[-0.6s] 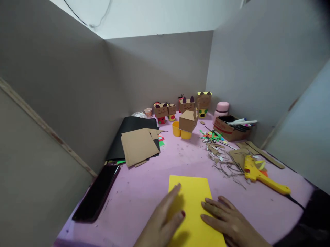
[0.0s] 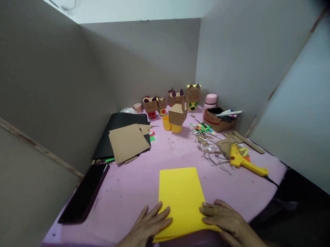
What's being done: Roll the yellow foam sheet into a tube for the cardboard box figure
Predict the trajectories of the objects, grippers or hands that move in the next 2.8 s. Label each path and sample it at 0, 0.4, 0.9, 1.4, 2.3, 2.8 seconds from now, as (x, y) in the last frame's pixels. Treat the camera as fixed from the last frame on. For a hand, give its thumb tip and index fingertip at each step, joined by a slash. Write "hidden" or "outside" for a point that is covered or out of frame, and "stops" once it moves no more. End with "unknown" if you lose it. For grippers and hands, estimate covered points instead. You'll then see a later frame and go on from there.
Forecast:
yellow foam sheet: (181, 202) (182, 200) (183, 198) (183, 193) (182, 184) (181, 179)
left hand: outside/(174, 222) (165, 221)/(171, 220) (157, 214)/(166, 203) (158, 200)/(169, 198) (164, 182)/(166, 184) (162, 180)/(164, 181)
right hand: (213, 227)/(200, 223) (207, 212)/(207, 223) (207, 209)/(214, 221) (203, 190)/(193, 176) (199, 176)/(194, 177) (196, 173)/(194, 170)

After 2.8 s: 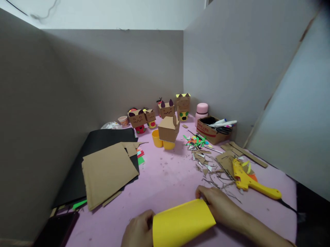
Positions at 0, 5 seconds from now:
yellow foam sheet: (183, 222) (189, 211)
left hand: (158, 229)/(161, 229) (156, 223)/(162, 201)
right hand: (202, 208)/(198, 204) (197, 186)/(196, 199)

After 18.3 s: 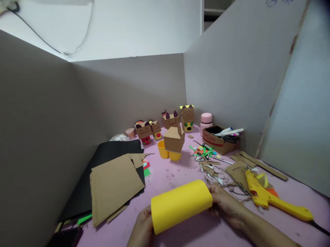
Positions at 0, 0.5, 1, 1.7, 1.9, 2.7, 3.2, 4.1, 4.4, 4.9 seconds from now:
yellow foam sheet: (181, 205) (182, 208) (177, 208) (144, 149) (139, 140) (162, 164) (152, 171) (191, 164) (195, 176) (168, 169)
cardboard box head with long ears: (174, 139) (174, 139) (174, 139) (174, 139) (174, 139) (179, 137) (195, 132) (201, 126) (202, 126) (194, 135)
short yellow cylinder: (163, 150) (163, 150) (163, 150) (163, 150) (163, 150) (160, 145) (152, 151) (151, 157) stops
short yellow cylinder: (175, 156) (175, 156) (175, 156) (175, 156) (175, 156) (175, 156) (175, 156) (176, 146) (180, 153) (184, 166)
left hand: (170, 206)/(174, 198) (169, 211)/(171, 199) (165, 205)/(170, 198) (134, 147)/(137, 146) (134, 142)/(138, 142) (158, 151)/(159, 151) (150, 156)/(150, 158) (183, 147)/(183, 149) (186, 156)/(184, 162) (160, 157)/(162, 156)

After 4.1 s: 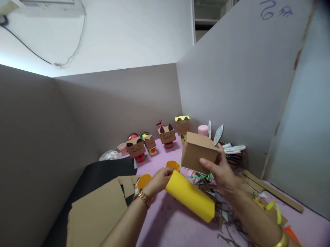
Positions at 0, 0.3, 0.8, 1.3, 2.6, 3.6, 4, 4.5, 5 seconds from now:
yellow foam sheet: (191, 196) (197, 220) (162, 215) (142, 171) (157, 179) (155, 180) (158, 178) (161, 178) (161, 178)
cardboard box head with long ears: (200, 152) (201, 152) (193, 162) (189, 175) (187, 177) (185, 176) (189, 176) (192, 176) (194, 175)
short yellow cylinder: (173, 167) (178, 179) (183, 198) stops
left hand: (181, 174)/(182, 175) (185, 189)/(182, 197) (152, 198)/(155, 194) (132, 168)/(137, 168) (147, 171)/(150, 170) (147, 171)/(150, 171) (147, 170)/(150, 169) (149, 170)/(153, 170) (150, 170)/(153, 170)
right hand: (200, 158)/(212, 138) (202, 158)/(214, 137) (195, 165)/(204, 145) (192, 183)/(199, 155) (188, 187)/(197, 160) (185, 189)/(196, 160) (191, 190)/(198, 164) (194, 187)/(201, 166) (194, 188)/(198, 170)

